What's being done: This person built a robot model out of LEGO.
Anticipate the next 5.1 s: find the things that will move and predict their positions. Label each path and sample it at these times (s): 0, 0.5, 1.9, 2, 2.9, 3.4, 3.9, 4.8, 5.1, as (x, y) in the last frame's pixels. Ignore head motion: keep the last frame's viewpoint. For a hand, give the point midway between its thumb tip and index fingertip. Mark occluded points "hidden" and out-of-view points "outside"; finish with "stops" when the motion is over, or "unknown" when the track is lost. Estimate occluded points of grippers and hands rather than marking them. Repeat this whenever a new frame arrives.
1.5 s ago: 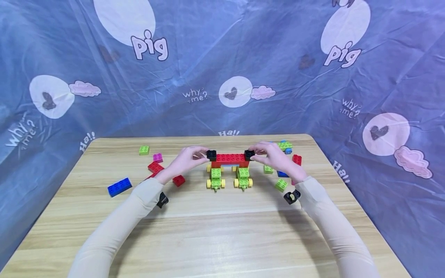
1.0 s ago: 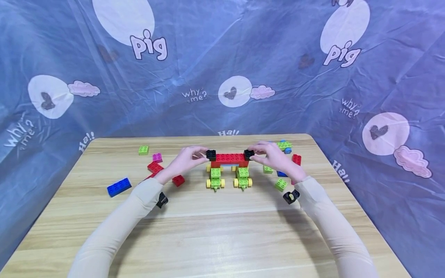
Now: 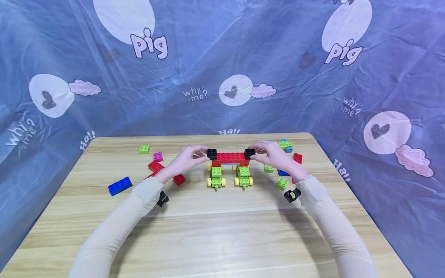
left hand: (213, 154) (212, 154) (211, 154) (206, 152) (155, 140) (148, 147) (146, 150) (145, 151) (150, 146)

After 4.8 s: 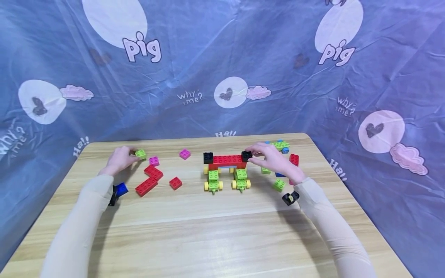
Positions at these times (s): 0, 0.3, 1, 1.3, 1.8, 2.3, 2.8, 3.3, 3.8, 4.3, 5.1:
small lime green square brick: (140, 154) (145, 149) (183, 142) (199, 143) (218, 147) (224, 154) stops
left hand: (141, 155) (145, 150) (182, 142) (200, 143) (219, 148) (225, 153) (226, 156) stops

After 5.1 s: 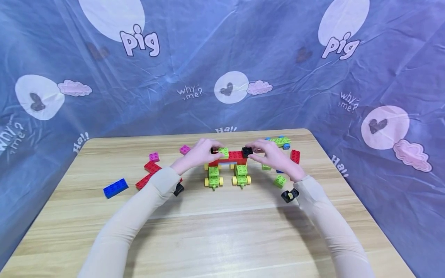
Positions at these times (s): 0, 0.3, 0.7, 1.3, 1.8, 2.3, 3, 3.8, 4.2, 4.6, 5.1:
small lime green square brick: (266, 167) (266, 167) (266, 167) (266, 167) (266, 167) (266, 167) (264, 166) (264, 164) (263, 164) (264, 155) (262, 141)
right hand: (252, 152) (252, 152) (253, 152) (253, 151) (257, 151) (267, 156) (270, 163) (268, 165) (267, 166) (269, 155) (267, 142)

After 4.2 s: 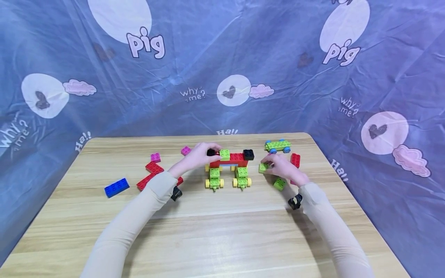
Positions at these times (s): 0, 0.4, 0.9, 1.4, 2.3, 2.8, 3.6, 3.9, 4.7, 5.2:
small lime green square brick: (264, 167) (265, 157) (263, 143) (249, 143) (237, 153) stops
right hand: (268, 168) (270, 158) (268, 144) (253, 144) (240, 152) (238, 155) stops

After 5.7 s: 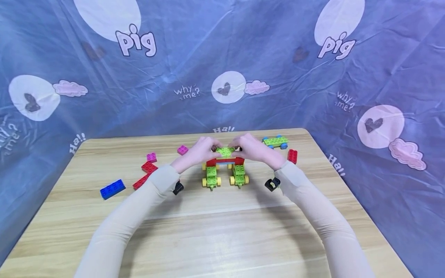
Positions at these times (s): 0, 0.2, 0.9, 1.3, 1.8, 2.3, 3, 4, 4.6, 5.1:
left hand: (227, 152) (227, 153) (229, 152) (227, 152) (224, 153) (224, 153) (224, 153) (223, 152) (208, 147) (178, 147)
right hand: (233, 153) (233, 154) (231, 154) (233, 153) (234, 153) (233, 153) (234, 153) (244, 152) (248, 152) (249, 152)

